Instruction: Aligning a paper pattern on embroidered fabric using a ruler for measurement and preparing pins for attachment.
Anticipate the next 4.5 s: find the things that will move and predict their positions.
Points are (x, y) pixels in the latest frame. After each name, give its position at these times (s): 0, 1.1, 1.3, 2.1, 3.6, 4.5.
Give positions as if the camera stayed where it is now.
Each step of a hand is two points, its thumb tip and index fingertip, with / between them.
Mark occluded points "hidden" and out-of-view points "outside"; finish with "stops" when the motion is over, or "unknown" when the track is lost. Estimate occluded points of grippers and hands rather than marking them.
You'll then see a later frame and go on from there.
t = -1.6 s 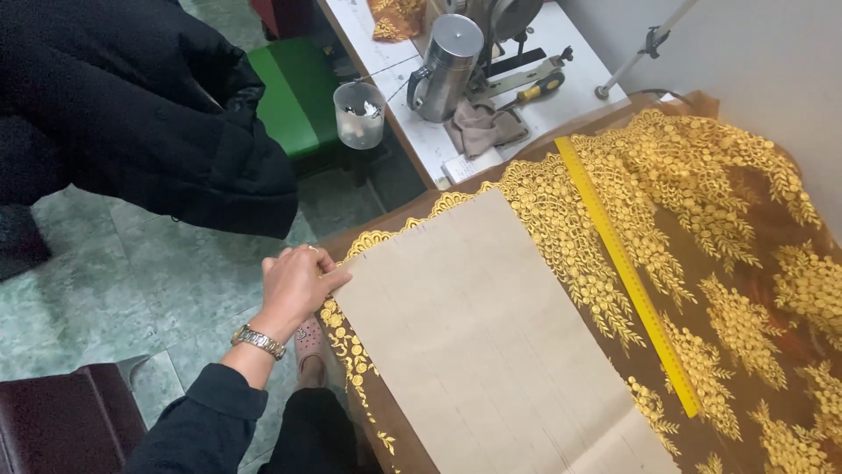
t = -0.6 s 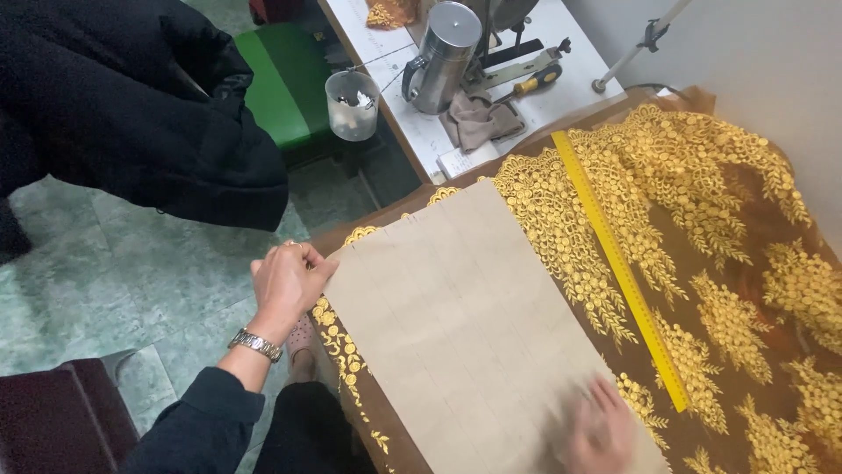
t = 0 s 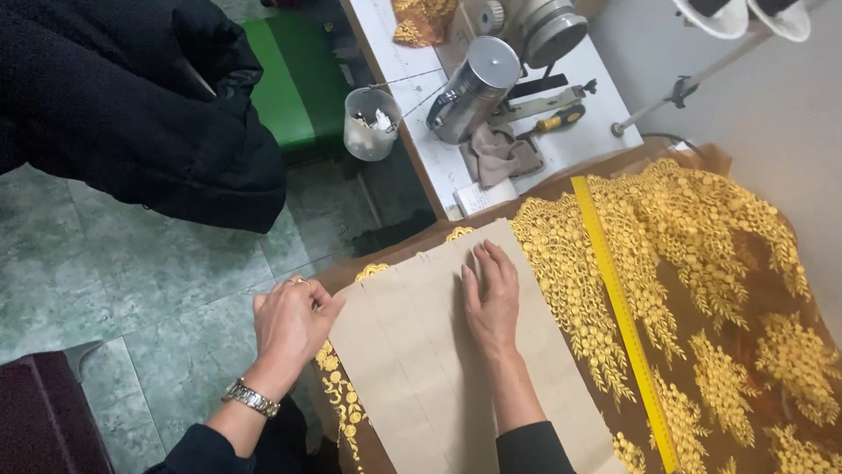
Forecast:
beige paper pattern: (467, 366) (458, 357) (456, 361) (455, 353) (459, 363) (478, 379)
left hand: (340, 299)/(326, 314) (335, 301)/(325, 312) (331, 318)/(317, 308) (320, 309)/(310, 316) (391, 331)/(412, 293) (432, 360)/(445, 293)
right hand: (464, 268)/(474, 250) (446, 274)/(466, 249) (446, 274)/(465, 248) (445, 274)/(465, 248) (449, 276)/(466, 247) (452, 275)/(471, 246)

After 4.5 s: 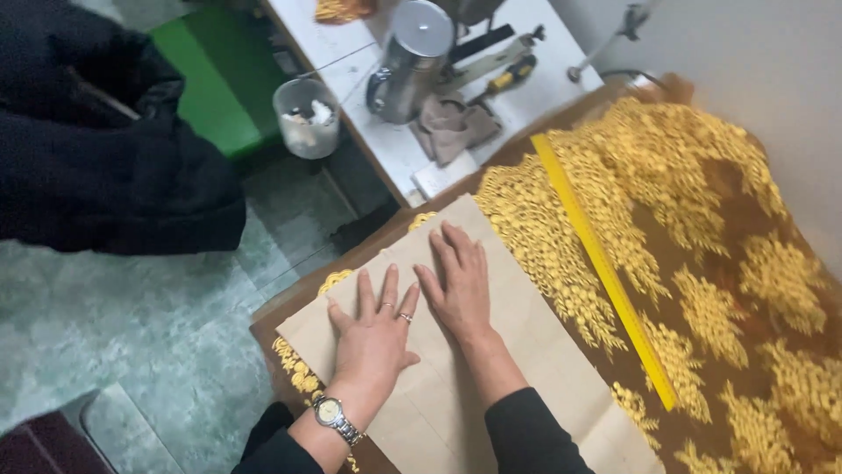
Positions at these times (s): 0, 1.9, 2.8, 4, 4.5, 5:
beige paper pattern: (467, 362) (509, 417) stops
long yellow ruler: (604, 269) (604, 269) (604, 269) (578, 248) (583, 262) (583, 260)
right hand: (419, 266)/(434, 232) outside outside (611, 336)/(632, 328) stops

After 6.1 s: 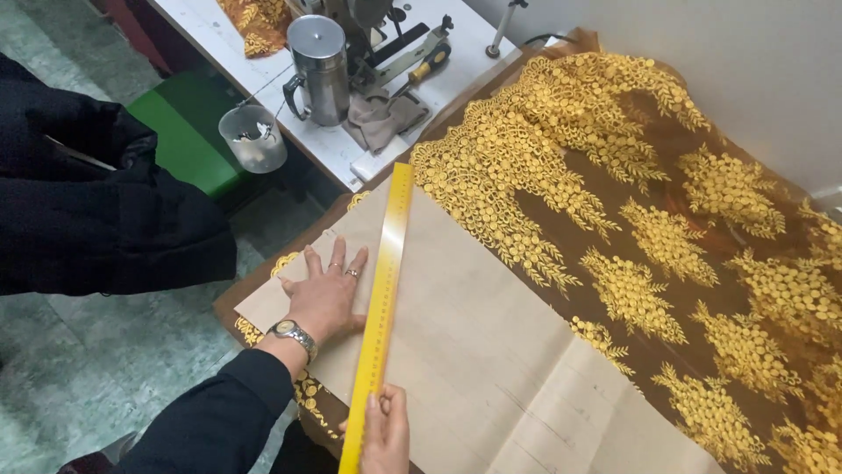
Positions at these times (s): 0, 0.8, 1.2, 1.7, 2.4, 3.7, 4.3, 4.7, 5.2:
long yellow ruler: (378, 323) (384, 336) (384, 336) (385, 331) (382, 335) (283, 284) (291, 279) (306, 257) (312, 252)
left hand: (377, 326)/(367, 248) (370, 326)/(362, 253) (368, 327)/(360, 254) (376, 366)/(369, 334) (330, 457)/(319, 447) (177, 356)/(176, 370) (190, 350)/(185, 361) (214, 324)/(213, 327) (223, 329)/(221, 331)
right hand: (376, 394)/(369, 397) (421, 289)/(423, 262) (414, 293)/(425, 265) (413, 294)/(421, 262) stops

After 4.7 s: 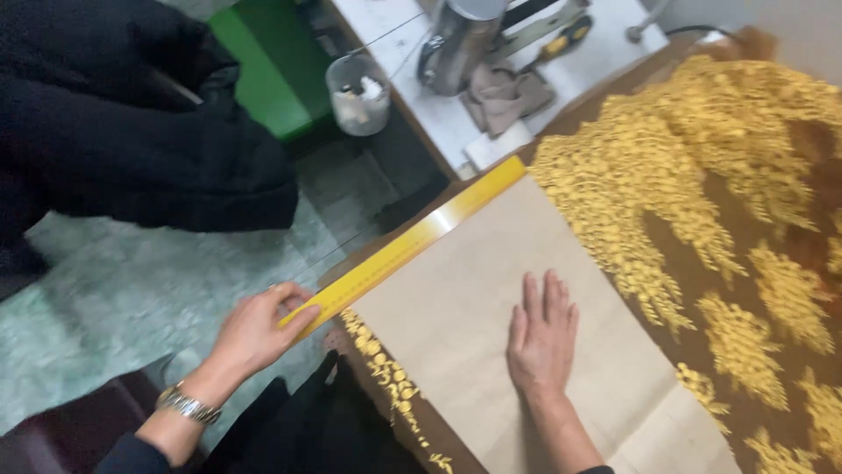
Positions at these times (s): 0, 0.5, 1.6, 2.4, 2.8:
long yellow ruler: (408, 245) (416, 241) (418, 242) (389, 259) (389, 259)
left hand: (315, 307)/(307, 306) (322, 312)/(315, 311) (323, 315)/(319, 317) (470, 259)/(485, 228) (504, 233)/(526, 199)

